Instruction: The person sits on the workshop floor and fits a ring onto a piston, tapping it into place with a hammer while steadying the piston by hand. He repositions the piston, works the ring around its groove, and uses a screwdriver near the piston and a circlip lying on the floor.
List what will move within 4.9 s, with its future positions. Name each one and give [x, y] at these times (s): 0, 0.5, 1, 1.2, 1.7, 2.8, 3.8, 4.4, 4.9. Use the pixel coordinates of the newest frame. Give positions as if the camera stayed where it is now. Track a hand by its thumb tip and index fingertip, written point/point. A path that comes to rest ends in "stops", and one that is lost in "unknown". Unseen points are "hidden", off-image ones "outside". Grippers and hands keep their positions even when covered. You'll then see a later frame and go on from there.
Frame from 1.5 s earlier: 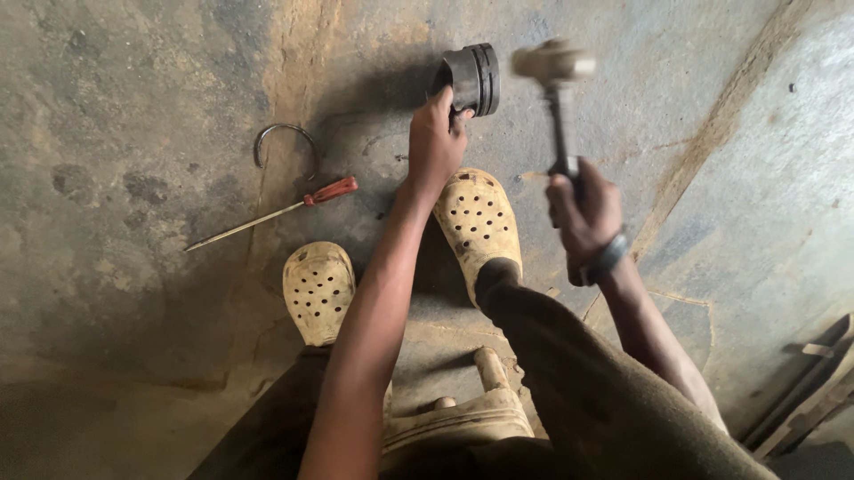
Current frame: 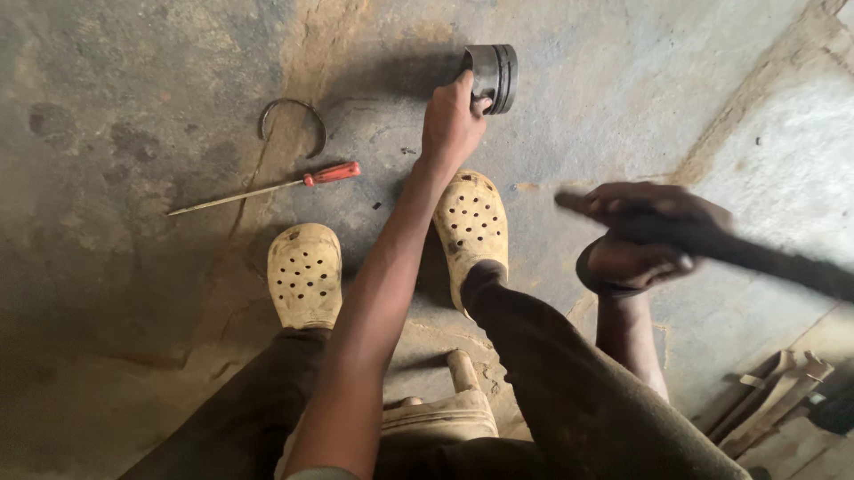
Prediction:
dark metal piston: [490, 79] [484, 76] [480, 69] [485, 71] [478, 82] [487, 78] [485, 81] [500, 73] [494, 43]
ball-peen hammer: [747, 253] [593, 146] [579, 153] [563, 154] [545, 160] [716, 300] [531, 126] [563, 139] [574, 188]
left hand: [475, 100]/[475, 89] [477, 94]/[472, 86] [481, 101]/[472, 80] [488, 96]/[480, 84] [486, 113]/[473, 88] [469, 108]/[472, 56] [475, 111]/[471, 54] [487, 91]/[482, 44] [508, 74]/[480, 31]
right hand: [663, 261]/[655, 205] [574, 182]/[566, 191] [559, 201]/[551, 200] [547, 200]/[539, 201] [534, 198]/[528, 194] [586, 192]/[570, 184] [522, 177]/[523, 181] [538, 179]/[536, 190] [552, 221]/[548, 228]

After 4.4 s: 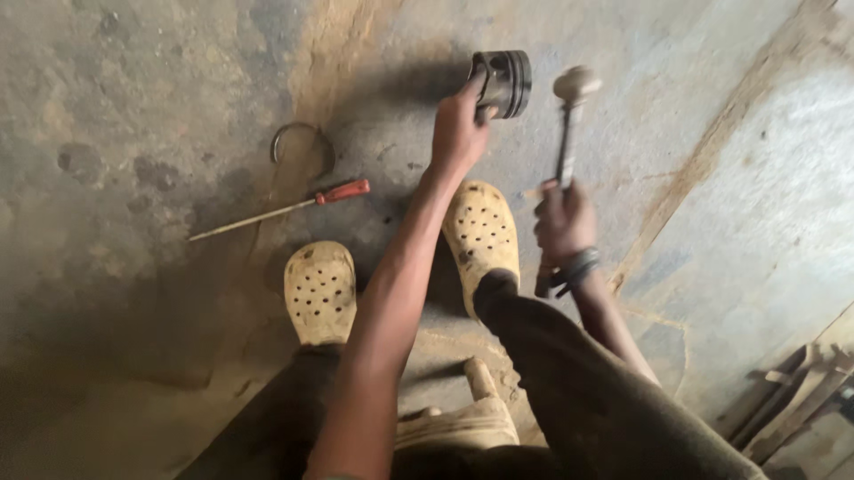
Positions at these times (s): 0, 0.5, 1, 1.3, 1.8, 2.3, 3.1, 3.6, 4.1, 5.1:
dark metal piston: [500, 84] [493, 55] [490, 48] [488, 63] [490, 67] [494, 64] [497, 88] [515, 94] [488, 103] [472, 150]
ball-peen hammer: [567, 144] [581, 191] [575, 133] [540, 124] [764, 324] [586, 120] [706, 225] [584, 163] [583, 166] [559, 196]
left hand: [489, 101]/[481, 57] [508, 84]/[478, 45] [489, 30]/[493, 58] [496, 62]/[490, 82] [498, 66]/[491, 80] [501, 67]/[488, 82] [499, 109]/[497, 107] [529, 102]/[520, 98] [500, 126]/[486, 91] [472, 177]/[471, 165]
right hand: [545, 185]/[543, 196] [562, 226]/[558, 232] [559, 179]/[554, 184] [532, 168]/[533, 174] [649, 210]/[632, 194] [576, 160]/[560, 177] [602, 198]/[596, 184] [572, 209]/[563, 216] [561, 216]/[562, 216] [545, 236]/[544, 242]

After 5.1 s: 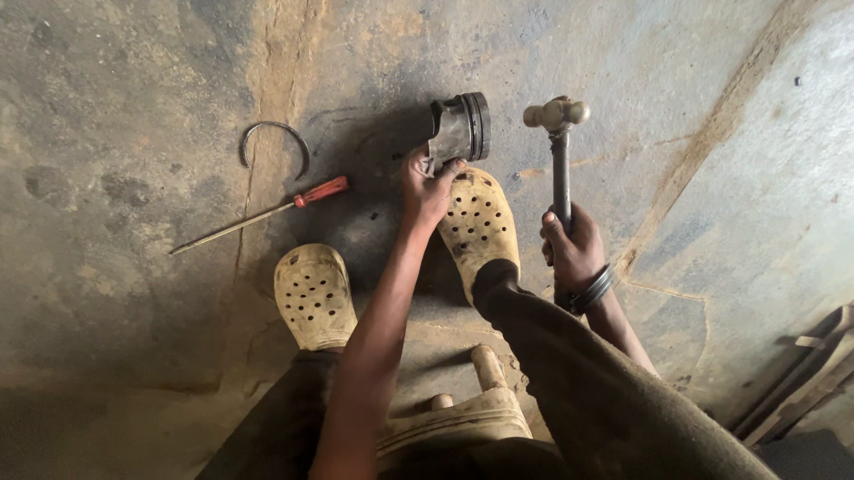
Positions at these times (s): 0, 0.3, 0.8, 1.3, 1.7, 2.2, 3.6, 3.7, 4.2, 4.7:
dark metal piston: [460, 128] [456, 115] [456, 61] [457, 69] [458, 69] [479, 84] [469, 84] [480, 88] [476, 90] [484, 93]
ball-peen hammer: [559, 171] [557, 185] [567, 177] [543, 104] [584, 135] [742, 268] [544, 131] [583, 109] [545, 147] [734, 294]
left hand: [463, 157]/[461, 144] [450, 124]/[449, 135] [452, 73]/[443, 64] [455, 84]/[453, 78] [459, 85]/[454, 77] [475, 98]/[463, 99] [467, 93]/[456, 101] [468, 95]/[456, 99] [472, 94]/[461, 91] [472, 93]/[460, 90]
right hand: [546, 215]/[546, 220] [547, 223]/[545, 234] [552, 221]/[547, 224] [534, 170]/[530, 171] [542, 167]/[531, 158] [671, 255]/[635, 220] [541, 178]/[541, 174] [579, 169]/[568, 181] [549, 190]/[553, 196] [625, 262]/[589, 225]

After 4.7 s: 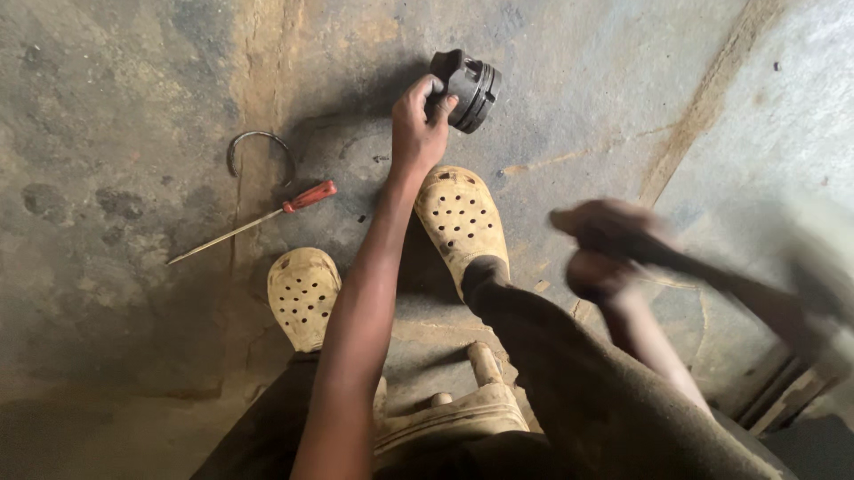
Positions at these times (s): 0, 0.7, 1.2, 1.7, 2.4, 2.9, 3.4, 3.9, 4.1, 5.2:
dark metal piston: [467, 91] [473, 95] [479, 109] [481, 109] [479, 109] [480, 109] [481, 115] [481, 118] [487, 117] [499, 60]
ball-peen hammer: [714, 277] [591, 163] [754, 239] [549, 172] [540, 156] [538, 151] [536, 168] [540, 160] [580, 152] [759, 315]
left hand: [455, 92]/[443, 89] [465, 93]/[456, 88] [469, 103]/[463, 104] [481, 71]/[479, 106] [472, 75]/[473, 103] [473, 71]/[477, 108] [476, 77]/[474, 110] [473, 84]/[472, 115] [480, 69]/[484, 109] [500, 71]/[483, 62]
right hand: [605, 250]/[571, 216] [557, 193]/[549, 192] [654, 254]/[640, 211] [546, 213]/[537, 212] [544, 189]/[539, 200] [545, 189]/[535, 196] [534, 198]/[538, 203] [541, 199]/[541, 194] [567, 209]/[580, 187] [647, 225]/[634, 205]

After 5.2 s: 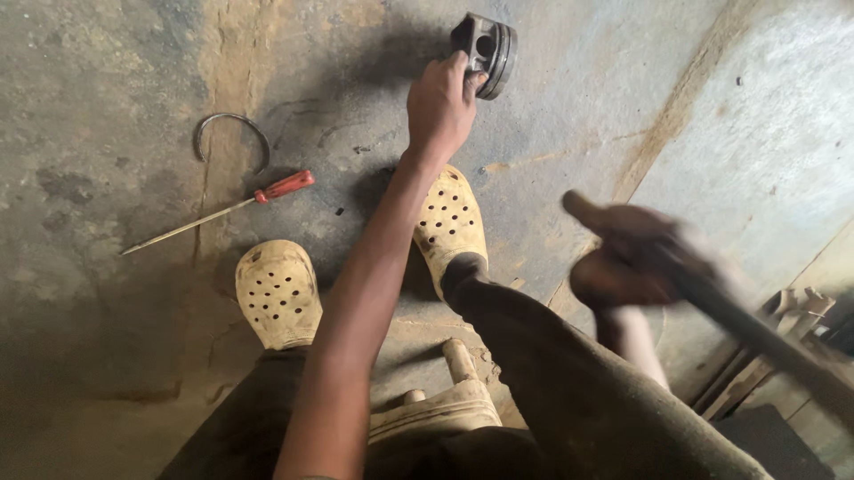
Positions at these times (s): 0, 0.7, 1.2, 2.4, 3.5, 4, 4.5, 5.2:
dark metal piston: [484, 56] [493, 72] [501, 78] [365, 111] [425, 115] [443, 125] [449, 112] [454, 116]
ball-peen hammer: [727, 313] [587, 146] [595, 134] [552, 172] [653, 240] [534, 148] [513, 144] [535, 127]
left hand: [485, 67]/[468, 57] [503, 100]/[490, 65] [486, 113]/[489, 89] [325, 96]/[350, 116] [432, 126]/[412, 132] [450, 137]/[439, 150] [455, 122]/[442, 130] [457, 126]/[439, 142]
right hand: [627, 225]/[614, 206] [580, 193]/[570, 189] [574, 179]/[565, 179] [522, 200]/[530, 200] [568, 251]/[554, 231] [526, 188]/[519, 189] [503, 189]/[502, 196] [527, 162]/[519, 173]

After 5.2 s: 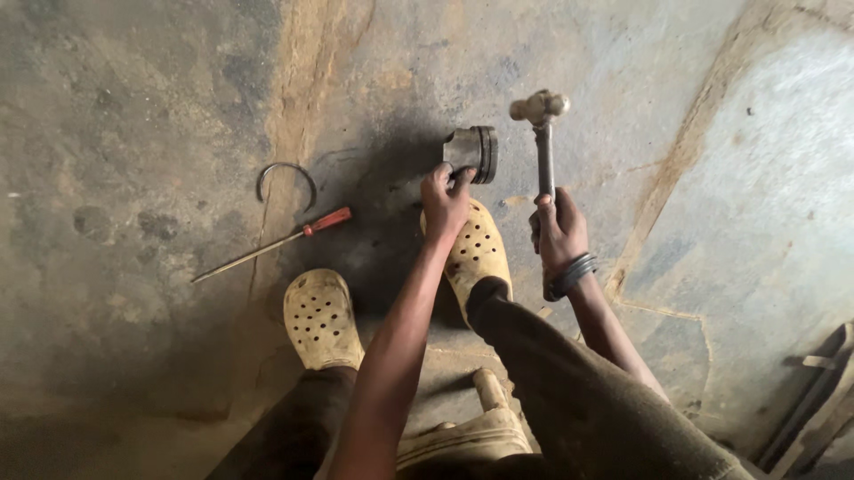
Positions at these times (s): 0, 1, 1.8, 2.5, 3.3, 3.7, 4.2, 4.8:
dark metal piston: [471, 155] [468, 152] [468, 152] [468, 152] [468, 152] [466, 154] [463, 154] [473, 137]
ball-peen hammer: [544, 160] [524, 203] [524, 203] [524, 203] [524, 203] [518, 180] [530, 183] [537, 198]
left hand: [475, 165]/[459, 179] outside outside outside [381, 155]/[388, 150] [456, 142]/[423, 119] [463, 139]/[449, 138] [479, 160]/[467, 150]
right hand: [544, 194]/[538, 205] outside outside outside [523, 205]/[529, 186] [510, 226]/[528, 197] [516, 214]/[525, 208] [524, 230]/[520, 232]

